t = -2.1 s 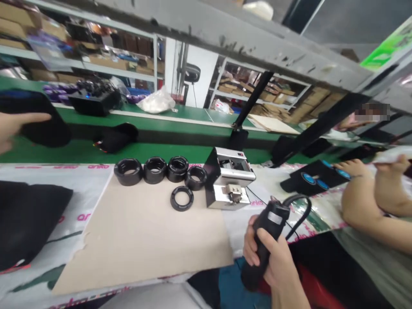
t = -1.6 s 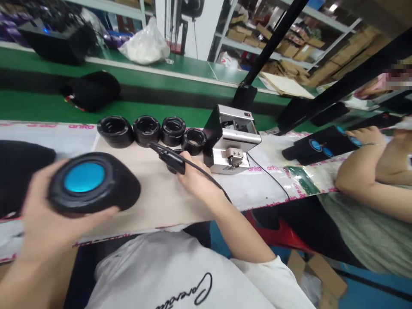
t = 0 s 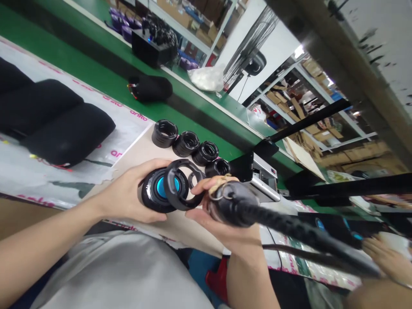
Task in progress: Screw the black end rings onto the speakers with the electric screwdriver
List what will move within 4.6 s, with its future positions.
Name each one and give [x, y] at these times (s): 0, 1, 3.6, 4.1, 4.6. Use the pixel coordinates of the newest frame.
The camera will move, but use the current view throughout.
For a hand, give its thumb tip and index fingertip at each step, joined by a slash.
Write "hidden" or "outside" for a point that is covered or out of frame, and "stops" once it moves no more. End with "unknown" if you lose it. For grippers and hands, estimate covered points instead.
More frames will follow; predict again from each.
black electric screwdriver: [227, 204] [203, 191] hidden [347, 198] outside
black cylindrical speaker with blue end: [161, 190] [168, 190] [208, 202] [208, 202] [204, 199]
black plastic end ring: [184, 185] [168, 190] [222, 207] [223, 207] [219, 206]
left hand: [166, 212]/[177, 165] [171, 217]/[173, 151] [230, 225]/[231, 188] [229, 224]/[232, 189] [224, 224]/[229, 188]
right hand: [187, 213]/[202, 189] [168, 220]/[182, 168] unknown

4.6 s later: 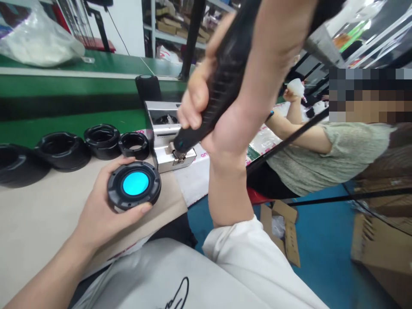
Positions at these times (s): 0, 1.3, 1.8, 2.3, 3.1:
black electric screwdriver: [219, 82] hidden hidden hidden [198, 57]
left hand: [150, 195]/[131, 160] [153, 194]/[134, 160] [153, 194]/[143, 170] [151, 195]/[132, 157] [154, 198]/[132, 158]

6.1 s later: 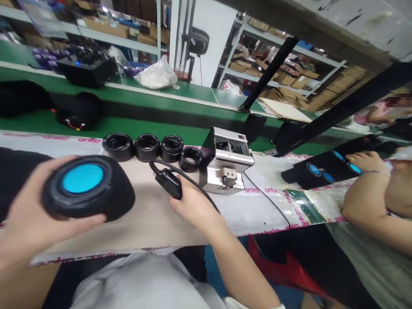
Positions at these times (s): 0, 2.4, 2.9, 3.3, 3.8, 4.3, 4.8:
black electric screwdriver: [169, 183] [173, 191] [172, 193] [141, 207] [175, 191] [169, 196] [171, 200]
black cylindrical speaker with blue end: hidden [130, 206] [134, 202] [137, 199] [141, 204] stops
black plastic end ring: hidden [174, 186] [137, 191] [132, 197] [141, 202] stops
right hand: [174, 198]/[170, 182] [186, 199]/[175, 189] [154, 214]/[156, 191] [156, 222]/[139, 204] [138, 229]/[155, 176] [138, 227]/[155, 179] [141, 231]/[158, 185]

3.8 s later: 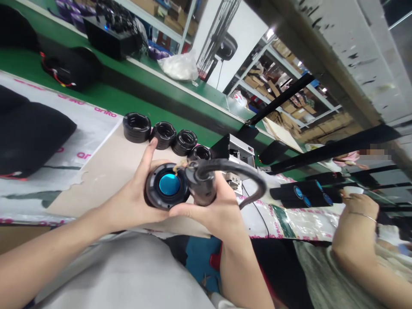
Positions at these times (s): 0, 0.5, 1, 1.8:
black electric screwdriver: [202, 183] [194, 186] [193, 190] [188, 188]
left hand: [178, 210]/[152, 134] [177, 211]/[163, 138] [176, 215]/[167, 146] [173, 215]/[169, 153]
right hand: [165, 208]/[183, 165] [162, 206]/[182, 168] [162, 211]/[183, 173] [160, 209]/[173, 166]

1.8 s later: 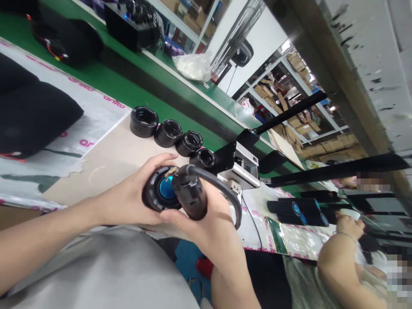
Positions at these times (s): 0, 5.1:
black electric screwdriver: [191, 192] [373, 197]
black cylindrical speaker with blue end: [162, 189] [202, 197]
black plastic end ring: [165, 187] [203, 195]
left hand: [171, 218]/[175, 154] [206, 218]/[209, 176]
right hand: [159, 211]/[179, 167] outside/[359, 180]

